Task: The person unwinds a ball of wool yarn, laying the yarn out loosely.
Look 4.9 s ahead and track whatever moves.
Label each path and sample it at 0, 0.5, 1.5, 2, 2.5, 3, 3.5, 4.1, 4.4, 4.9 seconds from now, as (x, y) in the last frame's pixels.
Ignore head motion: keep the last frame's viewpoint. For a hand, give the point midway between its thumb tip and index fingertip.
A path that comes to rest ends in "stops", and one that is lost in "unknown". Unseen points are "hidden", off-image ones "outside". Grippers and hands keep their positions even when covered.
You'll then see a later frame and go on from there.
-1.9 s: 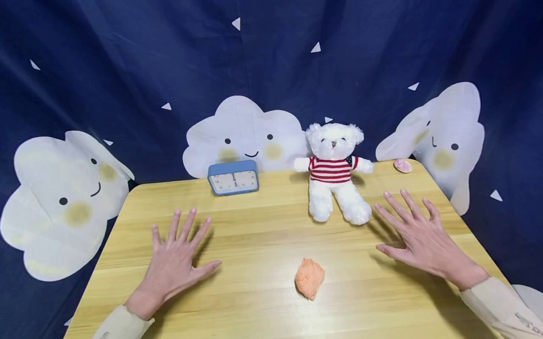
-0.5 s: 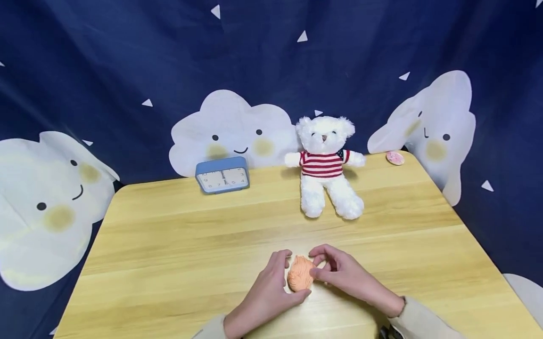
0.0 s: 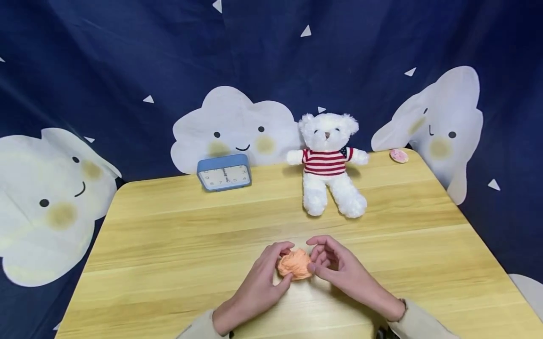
peach-colored ball of yarn: (294, 264) (292, 267) (274, 272) (269, 267) (255, 263) (239, 250) (236, 243) (242, 245) stops
left hand: (292, 262) (291, 264) (279, 274) (277, 265) (263, 250) (246, 239) (240, 233) (245, 234) stops
right hand: (307, 258) (306, 265) (317, 261) (328, 255) (346, 246) (371, 238) (387, 235) (391, 232) (391, 231) (331, 242)

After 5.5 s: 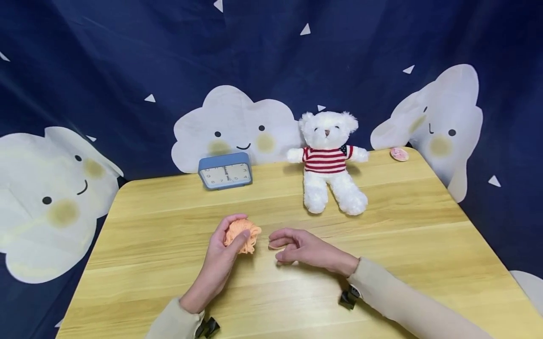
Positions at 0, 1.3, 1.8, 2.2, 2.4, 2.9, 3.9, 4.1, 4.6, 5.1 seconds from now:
peach-colored ball of yarn: (243, 236) (242, 238) (241, 239) (239, 238) (239, 238) (245, 238) (254, 242) (256, 242) (251, 241) (250, 232)
left hand: (245, 225) (247, 227) (245, 228) (241, 227) (241, 228) (250, 226) (261, 231) (263, 232) (259, 232) (252, 224)
right hand: (272, 248) (367, 211) (393, 208) (392, 208) (392, 210) (399, 207) (280, 233) (276, 236) (296, 229) (320, 233)

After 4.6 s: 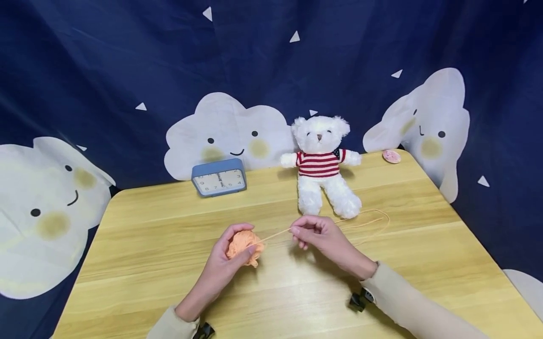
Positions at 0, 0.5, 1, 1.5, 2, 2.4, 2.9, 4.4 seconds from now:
peach-colored ball of yarn: (245, 248) (244, 239) (241, 241) (235, 239) (232, 240) (238, 241) (245, 240) (248, 258)
left hand: (254, 238) (246, 231) (242, 233) (235, 233) (231, 233) (236, 237) (240, 234) (244, 241)
right hand: (291, 234) (315, 238) (355, 218) (385, 211) (390, 211) (383, 212) (372, 204) (303, 221)

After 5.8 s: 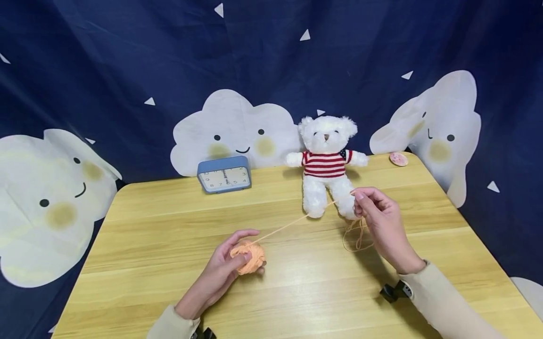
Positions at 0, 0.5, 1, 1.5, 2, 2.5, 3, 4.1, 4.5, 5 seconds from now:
peach-colored ball of yarn: (248, 257) (238, 253) (228, 241) (234, 236) (244, 233) (245, 236) (246, 243) (233, 240) (223, 234) (230, 235)
left hand: (254, 245) (247, 243) (234, 235) (235, 230) (244, 227) (246, 230) (245, 236) (234, 233) (224, 227) (231, 228)
right hand: (355, 194) (387, 196) (404, 205) (393, 218) (374, 212) (290, 233) (309, 230) (400, 207) (402, 209) (375, 207)

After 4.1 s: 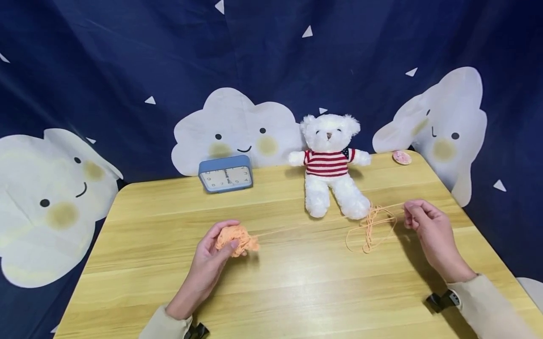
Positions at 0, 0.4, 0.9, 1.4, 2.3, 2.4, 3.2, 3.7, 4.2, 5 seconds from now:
peach-colored ball of yarn: (235, 240) (225, 234) (232, 235) (242, 240) (245, 236) (245, 235) (236, 230) (235, 228) (237, 233) (243, 236)
left hand: (236, 233) (225, 227) (233, 228) (244, 232) (246, 229) (245, 228) (237, 226) (233, 222) (235, 225) (243, 230)
right hand: (404, 207) (405, 208) (379, 207) (296, 227) (339, 230) (346, 227) (395, 209) (393, 211) (394, 205) (308, 219)

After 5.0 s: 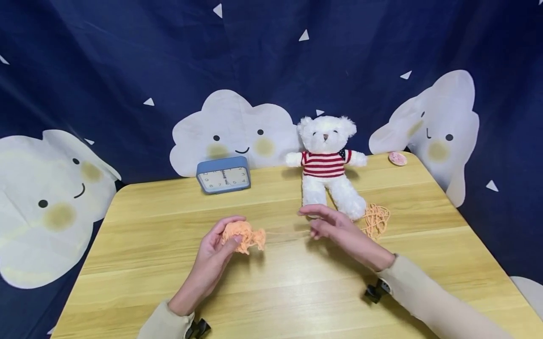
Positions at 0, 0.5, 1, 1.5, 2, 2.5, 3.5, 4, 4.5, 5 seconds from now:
peach-colored ball of yarn: (241, 236) (242, 238) (242, 239) (227, 233) (225, 233) (205, 227) (203, 224) (201, 225) (193, 226) (180, 222)
left hand: (240, 230) (242, 232) (244, 234) (230, 226) (228, 225) (208, 219) (205, 213) (202, 215) (194, 214) (181, 211)
right hand: (305, 219) (277, 238) (313, 216) (357, 206) (406, 196) (440, 191) (291, 227) (275, 240) (352, 208) (399, 210)

